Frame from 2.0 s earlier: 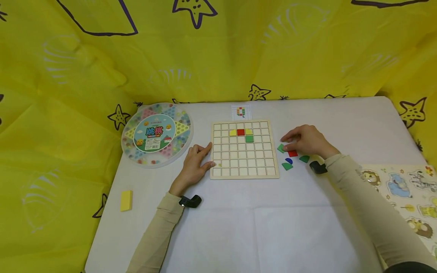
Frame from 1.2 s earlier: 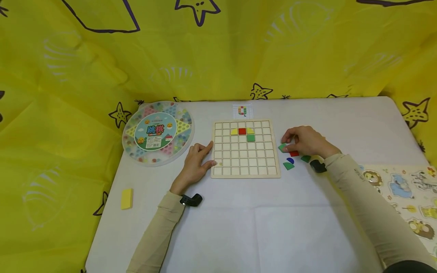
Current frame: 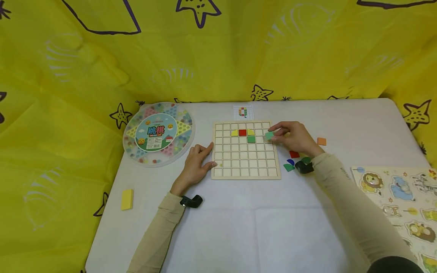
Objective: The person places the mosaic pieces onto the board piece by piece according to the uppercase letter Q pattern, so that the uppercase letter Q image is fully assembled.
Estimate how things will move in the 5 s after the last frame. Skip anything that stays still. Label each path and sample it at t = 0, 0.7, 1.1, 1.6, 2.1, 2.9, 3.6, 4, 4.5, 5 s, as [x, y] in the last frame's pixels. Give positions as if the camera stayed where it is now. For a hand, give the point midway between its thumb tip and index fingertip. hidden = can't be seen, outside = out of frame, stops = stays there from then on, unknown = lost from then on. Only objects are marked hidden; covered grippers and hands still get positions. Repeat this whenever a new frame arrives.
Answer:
green square tile: [269, 136] [257, 140] [253, 145] stops
orange square tile: hidden [300, 135] [300, 135] [300, 135] [300, 135] [300, 135] [300, 135] [301, 135] [299, 131] [284, 131]
right hand: [274, 136] [263, 142] [258, 147] [257, 148] [257, 148] [262, 144] [299, 133] [304, 135] [300, 131] [288, 131]

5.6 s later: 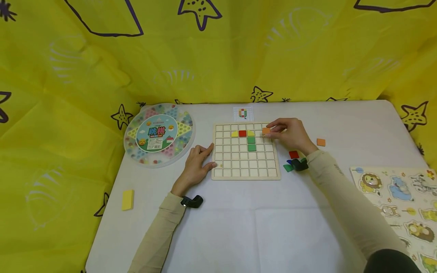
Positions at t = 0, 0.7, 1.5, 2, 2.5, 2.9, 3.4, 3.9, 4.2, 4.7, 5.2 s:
orange square tile: [266, 131] [252, 132] [240, 138] [237, 140] stops
right hand: [271, 131] [257, 132] [244, 138] [241, 141] [239, 141] [240, 141] [240, 141] [264, 134] [284, 133] [312, 137] [319, 140]

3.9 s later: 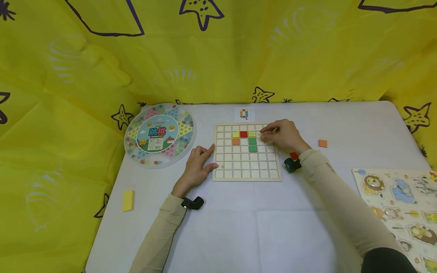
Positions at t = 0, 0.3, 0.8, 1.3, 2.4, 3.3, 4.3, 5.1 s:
orange square tile: [322, 143] [322, 143] [323, 143] [323, 143] [315, 138] [290, 134] [262, 138] [244, 141]
right hand: [265, 135] [286, 134] [313, 138] [321, 141] [317, 137] [294, 135] [266, 138] [249, 144]

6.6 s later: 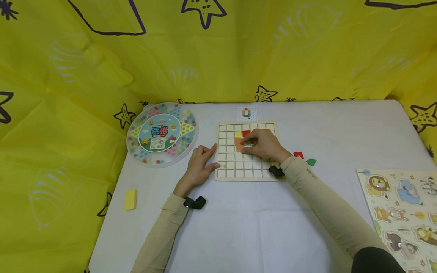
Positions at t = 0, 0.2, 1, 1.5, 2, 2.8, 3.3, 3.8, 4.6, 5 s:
green quarter-circle tile: [292, 169] [292, 169] [292, 169] [292, 169] [292, 169] [293, 165] [288, 157] [286, 151] [263, 147] [253, 148]
right hand: [245, 148] [244, 149] [259, 146] [287, 151] [295, 168] [298, 168] [293, 157] [287, 153] [266, 148] [257, 151]

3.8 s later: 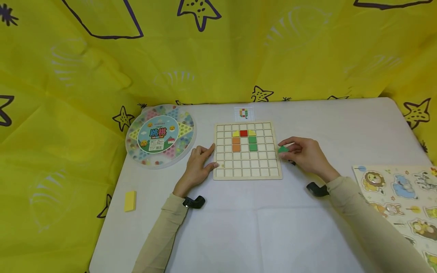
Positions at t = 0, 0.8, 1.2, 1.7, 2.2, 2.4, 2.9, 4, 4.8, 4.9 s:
green quarter-circle tile: [283, 149] [260, 146] [250, 148] [243, 150] [237, 154] stops
right hand: [284, 152] [263, 147] [255, 150] [247, 152] [240, 156] [240, 157] [240, 157] [244, 156] [293, 152] [299, 153]

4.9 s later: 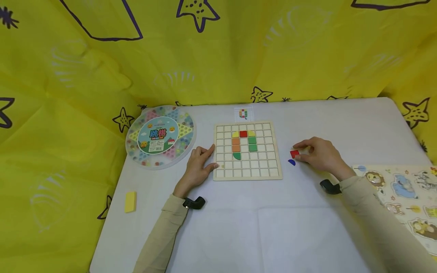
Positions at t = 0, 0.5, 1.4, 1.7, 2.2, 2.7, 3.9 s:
red square tile: [295, 153] [294, 154] [291, 150] [287, 148] [277, 147] [263, 148] [247, 155]
right hand: [298, 154] [300, 156] [294, 149] [291, 149] [281, 148] [268, 148] [250, 157]

